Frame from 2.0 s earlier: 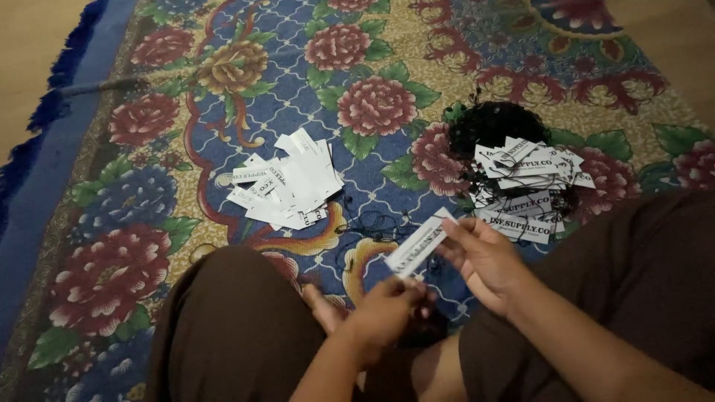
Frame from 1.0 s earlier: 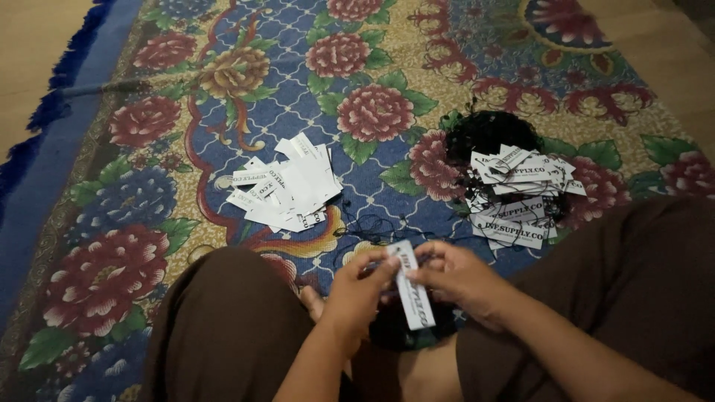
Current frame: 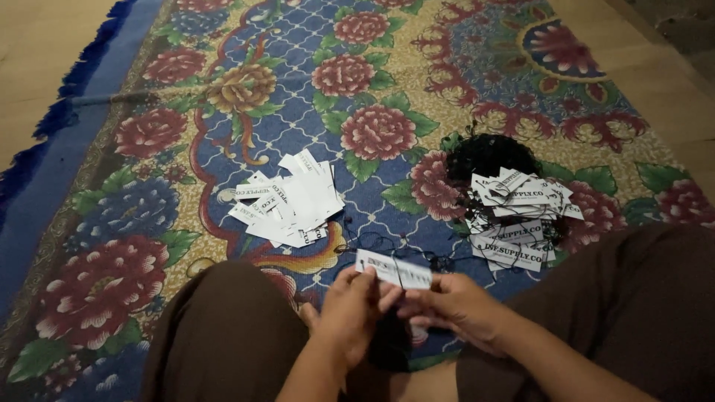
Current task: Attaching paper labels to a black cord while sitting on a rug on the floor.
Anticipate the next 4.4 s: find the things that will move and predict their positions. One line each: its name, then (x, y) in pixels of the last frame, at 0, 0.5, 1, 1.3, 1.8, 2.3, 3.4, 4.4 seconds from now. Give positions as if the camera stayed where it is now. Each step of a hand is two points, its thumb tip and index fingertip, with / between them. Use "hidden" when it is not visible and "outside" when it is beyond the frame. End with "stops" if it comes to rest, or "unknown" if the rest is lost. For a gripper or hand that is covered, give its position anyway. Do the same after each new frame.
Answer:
white printed paper label: (394, 271) (448, 228) (508, 191) (505, 189) (494, 171) stops
thin black cord: (362, 268) (411, 235) (477, 193) hidden hidden hidden hidden hidden
thin black cord: hidden hidden hidden hidden hidden (400, 290) (387, 256) (402, 273)
left hand: (363, 271)/(370, 265) (387, 274)/(388, 268) (388, 279)/(391, 276) (397, 320)/(390, 274) (390, 298)/(391, 295) (404, 305)/(402, 296) (323, 250)/(329, 241) (395, 276)/(403, 270)
right hand: (414, 297)/(404, 291) (472, 233)/(465, 233) (529, 190)/(545, 206) (523, 189)/(550, 192) (415, 307)/(402, 278) (416, 299)/(408, 290) (447, 273)/(438, 258) (412, 278)/(406, 281)

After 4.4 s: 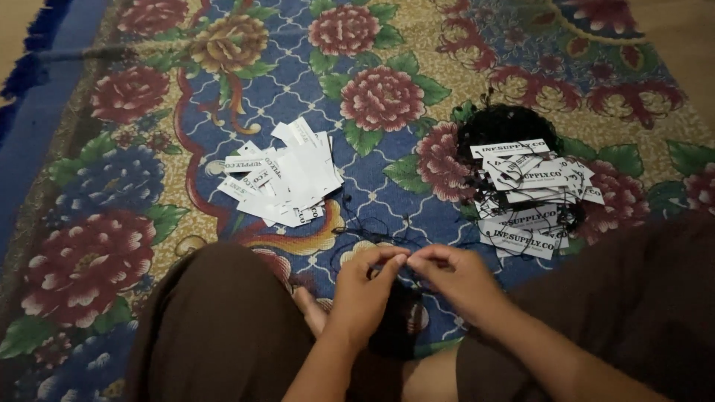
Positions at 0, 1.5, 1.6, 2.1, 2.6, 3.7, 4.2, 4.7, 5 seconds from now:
white printed paper label: hidden (430, 295) (426, 298) (431, 307) (433, 305) (428, 310) (452, 284) (430, 267) (425, 283)
thin black cord: (407, 260) (414, 260) (415, 262) (400, 267) (403, 266) (406, 265) (389, 243) (416, 264) (415, 248)
left hand: (399, 263)/(407, 257) (398, 269)/(402, 266) (400, 270)/(399, 268) (403, 275)/(405, 274) (405, 276)/(407, 267) (401, 279)/(400, 277) (320, 250)/(333, 240) (405, 292)/(408, 286) (396, 267)/(400, 259)
right hand: (417, 265)/(410, 267) (421, 272)/(414, 266) (424, 276)/(412, 273) (418, 277)/(402, 280) (424, 277)/(406, 275) (423, 261)/(410, 282) (439, 256)/(431, 247) (449, 242)/(452, 237) (438, 252)/(438, 247)

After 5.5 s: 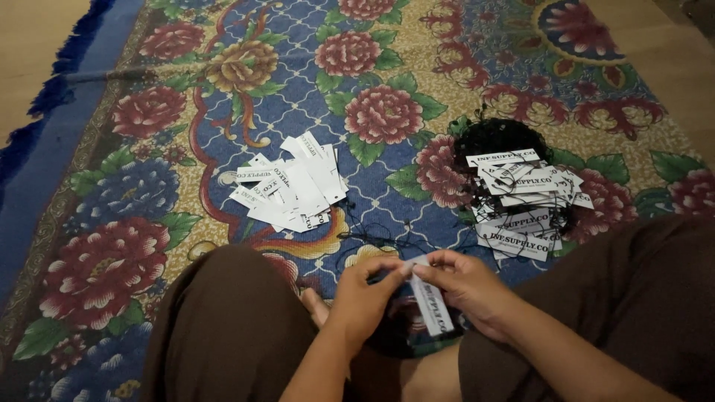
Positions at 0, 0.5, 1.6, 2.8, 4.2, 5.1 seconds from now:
white printed paper label: (429, 296) (377, 271) (464, 201) (533, 186) stops
thin black cord: (407, 267) (353, 250) (429, 194) hidden hidden hidden
thin black cord: hidden hidden hidden hidden (393, 238) (446, 245)
left hand: (403, 274)/(404, 271) (347, 255)/(348, 254) (377, 262)/(385, 262) (401, 282)/(388, 259) (328, 254)/(327, 254) (401, 296)/(399, 292)
right hand: (423, 272)/(417, 269) (413, 295)/(398, 286) (491, 205)/(495, 187) (429, 284)/(420, 274) (459, 235)/(456, 226) (502, 201)/(496, 206)

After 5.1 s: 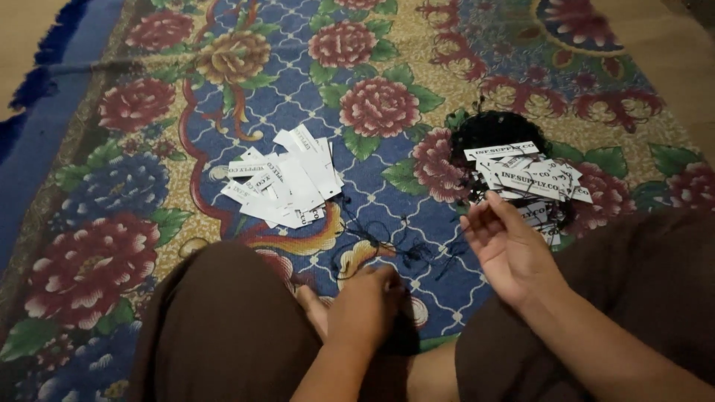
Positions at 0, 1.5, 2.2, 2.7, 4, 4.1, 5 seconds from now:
white printed paper label: hidden (413, 275) (421, 313) (421, 310) (447, 269) (434, 287) (450, 217)
thin black cord: (441, 243) (405, 244) (405, 270) (407, 268) (416, 249) (410, 258) (414, 224)
left hand: (395, 295)/(394, 290) (387, 243)/(386, 236) (396, 278)/(391, 271) (396, 279)/(402, 272) (394, 263)/(397, 259) (405, 260)/(402, 247) (406, 262)/(403, 254)
right hand: (497, 199)/(491, 204) (417, 255)/(417, 248) (408, 283)/(400, 279) (408, 287)/(398, 282) (449, 241)/(433, 235) (430, 262)/(417, 260) (484, 211)/(483, 199)

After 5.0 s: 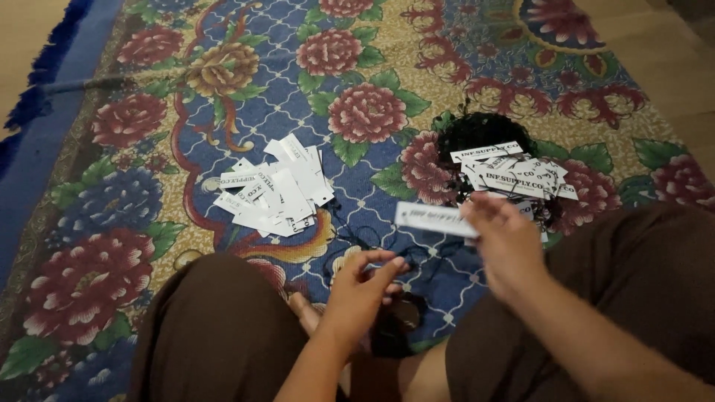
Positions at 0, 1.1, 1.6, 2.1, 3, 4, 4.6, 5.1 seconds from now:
white printed paper label: (438, 219) (513, 179) stops
thin black cord: hidden hidden (390, 271) (394, 261) (409, 251) (394, 274) (408, 270) (410, 268)
left hand: (396, 264)/(394, 257) (368, 278)/(370, 270) (391, 286)/(396, 273) (398, 289)/(398, 237) (380, 264)/(383, 262) (388, 281)/(395, 269) (330, 255)/(324, 218) (330, 240)/(332, 202)
right hand: (470, 212)/(470, 201) (403, 284)/(389, 260) (403, 276)/(397, 270) (409, 271)/(397, 251) (432, 239)/(431, 231) (405, 283)/(398, 277) (416, 265)/(416, 260) (419, 262)/(420, 257)

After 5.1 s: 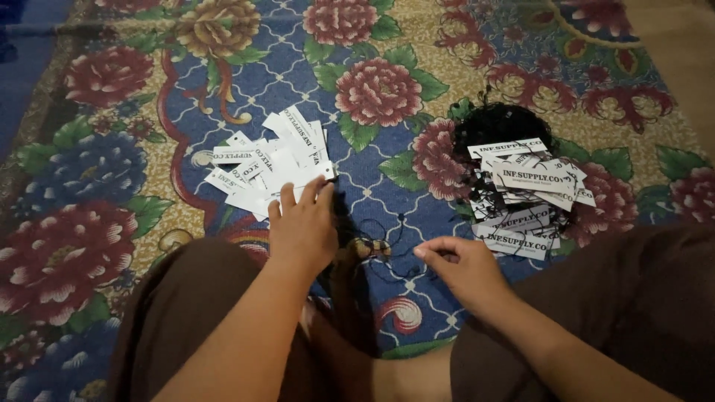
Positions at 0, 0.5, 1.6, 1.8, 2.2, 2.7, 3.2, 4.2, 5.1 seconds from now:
white printed paper label: (299, 180) (296, 181) (416, 305) (416, 300) (406, 303) (404, 289) (413, 238) (405, 301) (479, 209)
thin black cord: (410, 262) (408, 262) (409, 259) (406, 257) (401, 261) (401, 259) (394, 239) (400, 268) (442, 242)
left hand: (324, 229)/(327, 187) (320, 232)/(318, 188) (405, 271)/(405, 262) (402, 269)/(401, 262) (405, 275)/(394, 262) (391, 266)/(392, 260) (330, 261)/(342, 254) (404, 283)/(400, 262) (398, 267)/(394, 253)
right hand: (420, 257)/(420, 251) (420, 256)/(416, 251) (424, 259)/(408, 261) (422, 264)/(406, 268) (421, 266)/(406, 271) (420, 262)/(409, 269) (456, 222)/(440, 213) (413, 268)/(404, 267) (516, 180)/(504, 175)

